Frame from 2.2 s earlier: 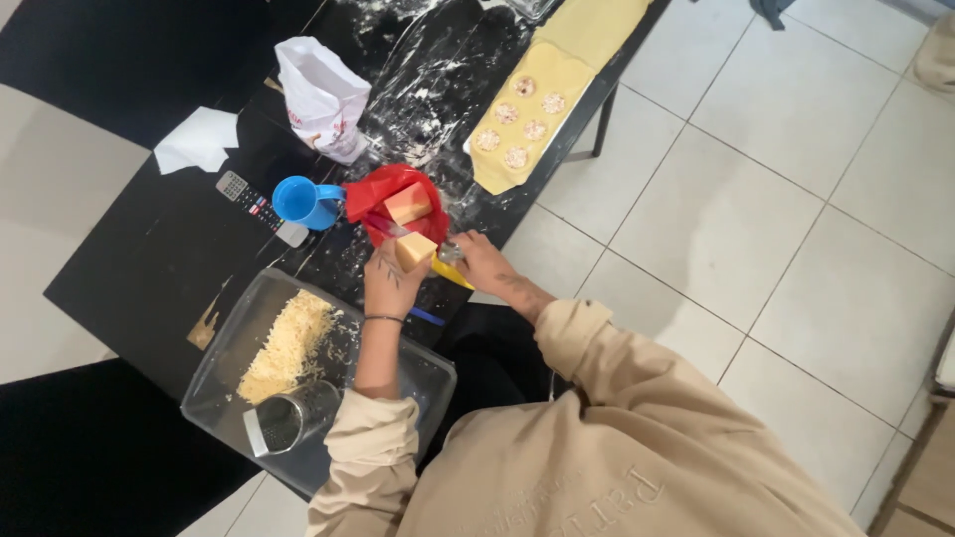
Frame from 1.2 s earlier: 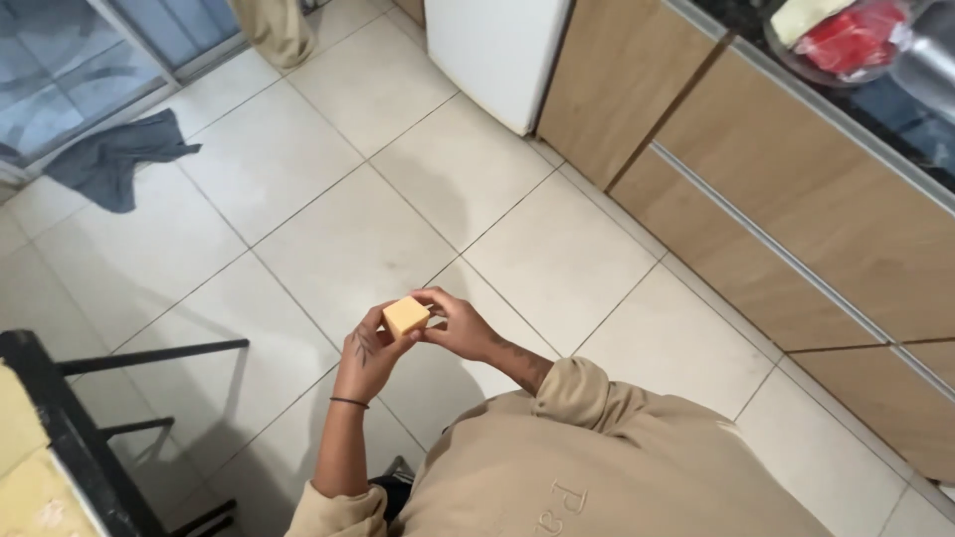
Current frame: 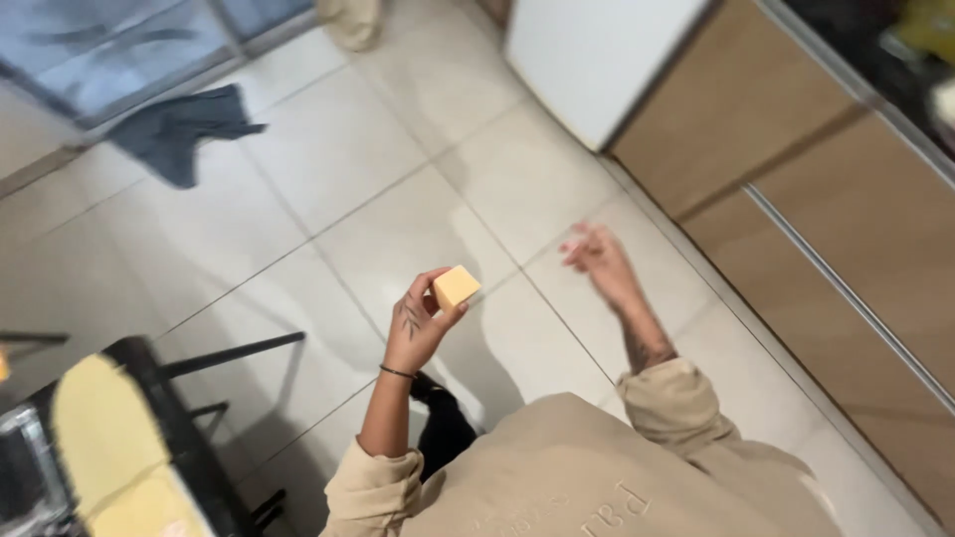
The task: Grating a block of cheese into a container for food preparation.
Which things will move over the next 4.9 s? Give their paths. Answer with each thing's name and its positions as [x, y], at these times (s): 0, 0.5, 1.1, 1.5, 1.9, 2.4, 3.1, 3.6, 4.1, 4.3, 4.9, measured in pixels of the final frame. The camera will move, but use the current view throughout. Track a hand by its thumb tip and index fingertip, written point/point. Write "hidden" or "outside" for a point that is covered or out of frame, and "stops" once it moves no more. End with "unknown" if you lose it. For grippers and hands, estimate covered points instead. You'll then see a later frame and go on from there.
small yellow cheese block: [455, 286] [382, 281] [284, 188] [238, 112] [182, 82] [78, 79] [17, 15] [26, 37] [20, 42] [15, 41] [55, 107]
left hand: [464, 299]/[450, 270] [396, 297]/[367, 266] [286, 194]/[256, 175] [243, 110]/[209, 106] [185, 74]/[155, 83] [78, 73]/[49, 78] [11, 10]/outside [18, 32]/[14, 59] [35, 27]/outside [25, 36]/outside [57, 100]/[27, 112]
right hand: [574, 244]/[574, 226] [406, 264]/[390, 272] [299, 175]/[293, 193] [245, 100]/[245, 122] [186, 72]/[193, 93] [85, 69]/[93, 85] outside/[14, 21] [6, 22]/[20, 38] [16, 34]/[25, 49] [7, 29]/[11, 44] [53, 99]/[58, 111]

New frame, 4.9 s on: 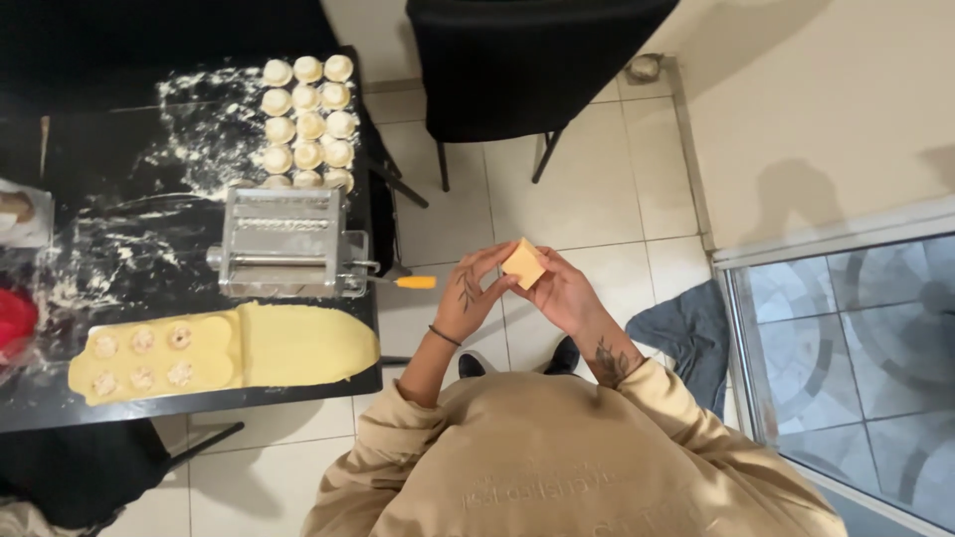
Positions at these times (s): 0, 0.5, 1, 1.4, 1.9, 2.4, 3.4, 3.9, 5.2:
small yellow cheese block: [524, 264] [460, 266] [416, 213] [389, 172] [382, 163] [382, 162] [380, 166] [397, 180] [440, 284]
left hand: [516, 280]/[512, 244] [462, 283]/[439, 242] [422, 222]/[404, 202] [390, 180]/[374, 166] [381, 169]/[367, 158] [382, 170]/[368, 156] [382, 175]/[360, 159] [402, 187]/[375, 163] [457, 298]/[421, 263]
right hand: [545, 256]/[533, 253] [480, 252]/[471, 253] [464, 169]/[453, 172] [414, 134]/[413, 104] [411, 149]/[408, 104] [414, 156]/[411, 115] [416, 169]/[408, 163] [416, 167]/[405, 189] [440, 246]/[418, 278]

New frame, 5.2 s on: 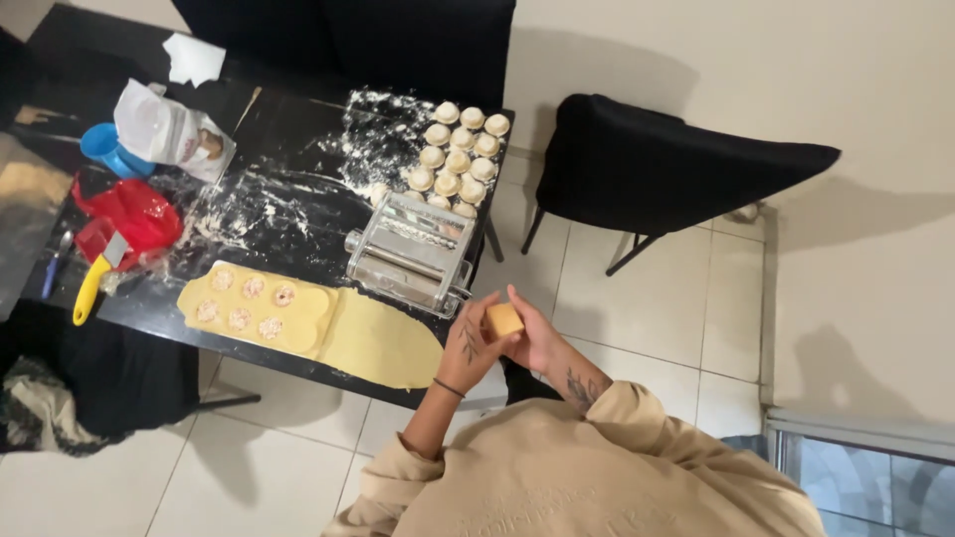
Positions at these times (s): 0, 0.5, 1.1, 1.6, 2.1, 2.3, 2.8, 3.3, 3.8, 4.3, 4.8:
small yellow cheese block: [503, 319] [517, 365] [571, 402] [635, 467] [630, 486] [606, 479] [455, 440] [327, 417] [237, 344] [170, 272] [82, 238]
left hand: [516, 335]/[494, 295] [531, 386]/[514, 346] [591, 433]/[576, 391] [645, 495]/[630, 448] [650, 522]/[629, 471] [623, 514]/[601, 465] [458, 475]/[438, 435] [316, 441]/[300, 405] [217, 368]/[195, 333] [148, 288]/[122, 256] [35, 246]/[21, 207]
right hand: [513, 287]/[484, 309] [524, 337]/[500, 344] [580, 366]/[555, 373] [644, 427]/[610, 436] [637, 449]/[602, 465] [612, 440]/[581, 455] [464, 407]/[441, 420] [340, 382]/[322, 400] [253, 318]/[235, 336] [191, 250]/[177, 263] [128, 216]/[112, 222]

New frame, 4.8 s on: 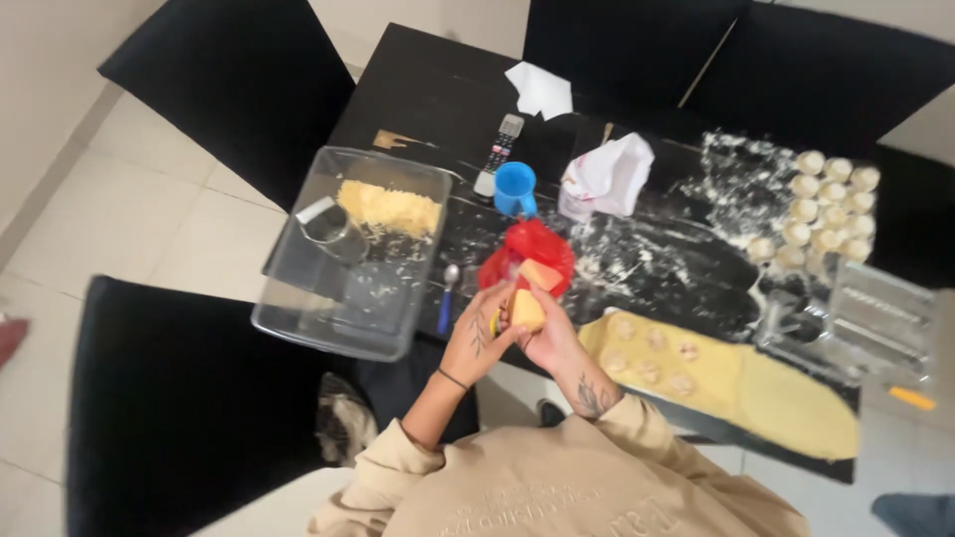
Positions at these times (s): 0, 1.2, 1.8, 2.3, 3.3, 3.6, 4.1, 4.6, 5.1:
small yellow cheese block: [525, 310] [444, 268] [463, 260] [448, 274] [466, 247] [475, 237] [461, 216] [449, 224] [450, 226]
clear plastic container: [354, 251] [411, 218] [449, 243] [441, 237] stops
cylindrical metal grater: [334, 233] [334, 233] [334, 233] [407, 216] [401, 217] [400, 211] [410, 216] [413, 231] [411, 239]
left hand: [521, 328]/[510, 284] [337, 252]/[330, 227] [374, 269]/[374, 241] [404, 256]/[388, 199] [407, 239]/[382, 195] [413, 239]/[388, 203] [419, 253]/[411, 250] [417, 269]/[412, 264] [416, 276]/[414, 269]
right hand: [538, 280]/[511, 283] [459, 244]/[436, 253] [474, 237]/[456, 245] [453, 252]/[441, 261] [472, 238]/[474, 235] [481, 225]/[479, 222] [459, 215]/[464, 201] [438, 229]/[446, 209] [442, 231]/[450, 210]

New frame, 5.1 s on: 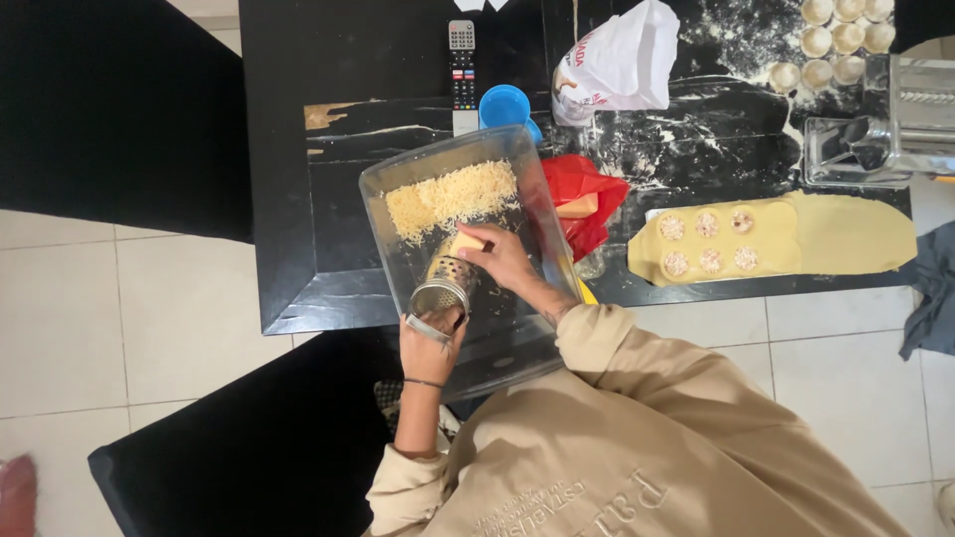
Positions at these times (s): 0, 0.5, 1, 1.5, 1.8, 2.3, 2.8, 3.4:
small yellow cheese block: [467, 243] [467, 242] [485, 234] [471, 260] [468, 257] [469, 255] [473, 252] [518, 272]
cylindrical metal grater: [443, 289] [446, 289] [452, 292] [446, 298] [445, 299] [445, 301] [447, 303] [487, 312]
left hand: [465, 323]/[459, 316] [468, 322]/[461, 318] [471, 331]/[461, 326] [465, 332]/[456, 320] [463, 338]/[457, 322] [458, 342]/[457, 323] [461, 341]/[459, 327] [512, 350]/[509, 335]
right hand: [461, 254]/[457, 225] [460, 252]/[458, 222] [475, 239]/[479, 213] [466, 263]/[461, 237] [463, 267]/[456, 238] [462, 264]/[457, 234] [466, 257]/[465, 231] [514, 277]/[518, 246]

